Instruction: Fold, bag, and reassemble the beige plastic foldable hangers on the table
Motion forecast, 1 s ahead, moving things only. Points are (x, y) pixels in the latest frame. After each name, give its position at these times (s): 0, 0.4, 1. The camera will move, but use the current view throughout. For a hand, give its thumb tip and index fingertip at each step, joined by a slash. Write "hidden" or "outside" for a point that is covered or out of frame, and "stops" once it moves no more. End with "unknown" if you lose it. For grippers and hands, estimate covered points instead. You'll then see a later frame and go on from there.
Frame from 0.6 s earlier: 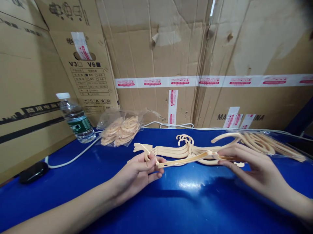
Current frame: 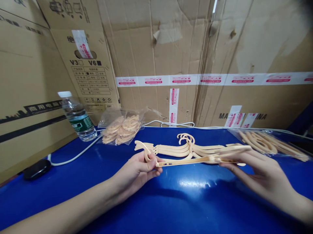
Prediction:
beige foldable hanger: (208, 159) (204, 166) (210, 137)
beige hanger end piece: (146, 151) (142, 152) (140, 143)
left hand: (164, 162)/(157, 163) (163, 164)/(150, 162) (170, 171)/(168, 168)
right hand: (224, 163)/(219, 161) (223, 171)/(215, 170) (222, 159)/(217, 152)

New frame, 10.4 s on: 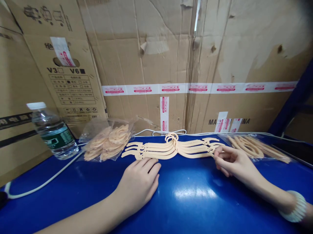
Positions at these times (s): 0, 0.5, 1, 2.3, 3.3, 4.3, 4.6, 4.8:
beige foldable hanger: (177, 150) (177, 150) (177, 150) (179, 153) (180, 149) (179, 149) (185, 173) (186, 194)
left hand: (156, 173)/(161, 167) (157, 174)/(162, 170) (156, 175)/(163, 172) (161, 180)/(165, 178) (162, 170)/(161, 155) (157, 160)/(157, 158) (161, 163)/(157, 156) (165, 168)/(158, 152)
right hand: (212, 160)/(216, 159) (215, 166)/(219, 164) (213, 153)/(211, 157) (207, 160)/(207, 164) (210, 163)/(204, 162) (219, 156)/(211, 145) (213, 160)/(207, 158) (208, 162)/(202, 154)

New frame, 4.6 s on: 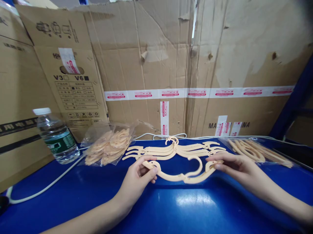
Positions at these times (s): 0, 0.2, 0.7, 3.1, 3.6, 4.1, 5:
beige foldable hanger: (185, 177) (186, 199) (182, 193) (186, 195) stops
left hand: (161, 167)/(158, 161) (165, 172)/(158, 157) (171, 188)/(167, 187) (163, 184)/(168, 196) (161, 185)/(167, 194) (161, 185)/(166, 194) (158, 181)/(166, 182)
right hand: (212, 164)/(207, 162) (207, 166)/(202, 158) (204, 202)/(188, 187) unknown

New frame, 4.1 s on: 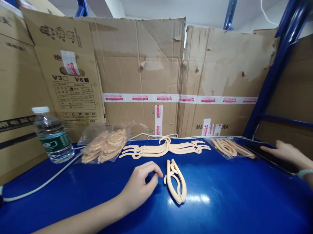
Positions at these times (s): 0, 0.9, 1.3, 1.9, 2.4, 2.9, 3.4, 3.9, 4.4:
beige foldable hanger: (168, 150) (168, 150) (168, 150) (168, 150) (169, 151) (171, 153) (176, 139) (173, 147) (171, 156)
left hand: (156, 173)/(161, 180) (154, 171)/(161, 171) (156, 170)/(162, 172) (154, 175)/(161, 176) (154, 167)/(157, 170) (147, 169)/(151, 174) (150, 170)/(150, 160) (151, 167)/(139, 148) (150, 163)/(152, 161)
right hand: (260, 138)/(266, 140) (196, 155)/(187, 152) (196, 155)/(187, 152) (194, 154)/(188, 153) (194, 154)/(188, 152) (195, 156)/(192, 157) (198, 153)/(199, 154) (199, 156)/(196, 154) (205, 157)/(193, 153)

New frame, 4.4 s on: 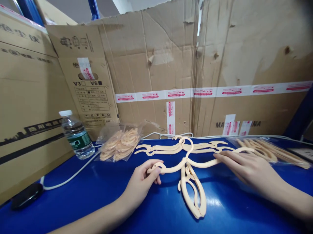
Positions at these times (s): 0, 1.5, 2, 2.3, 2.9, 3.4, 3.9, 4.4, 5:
beige foldable hanger: (194, 191) (194, 191) (194, 191) (194, 191) (215, 185) (202, 182) stops
beige foldable hanger: (186, 160) (190, 203) (189, 191) (188, 196) (192, 190) (181, 182) stops
beige foldable hanger: (182, 149) (182, 149) (182, 149) (182, 149) (182, 149) (182, 149) (182, 149) (187, 152) (193, 139)
left hand: (162, 166)/(164, 163) (176, 190)/(174, 193) (180, 194)/(182, 185) (177, 203)/(185, 191) outside/(204, 213) outside/(192, 199) (169, 185)/(169, 177) (165, 181)/(166, 173) (164, 175)/(165, 167)
right hand: (229, 163)/(213, 158) (216, 214)/(198, 194) (219, 218)/(196, 186) (226, 232)/(199, 196) (217, 187)/(206, 174) (216, 209)/(198, 174) (216, 161)/(209, 148) (219, 160)/(212, 158) (221, 154)/(224, 156)

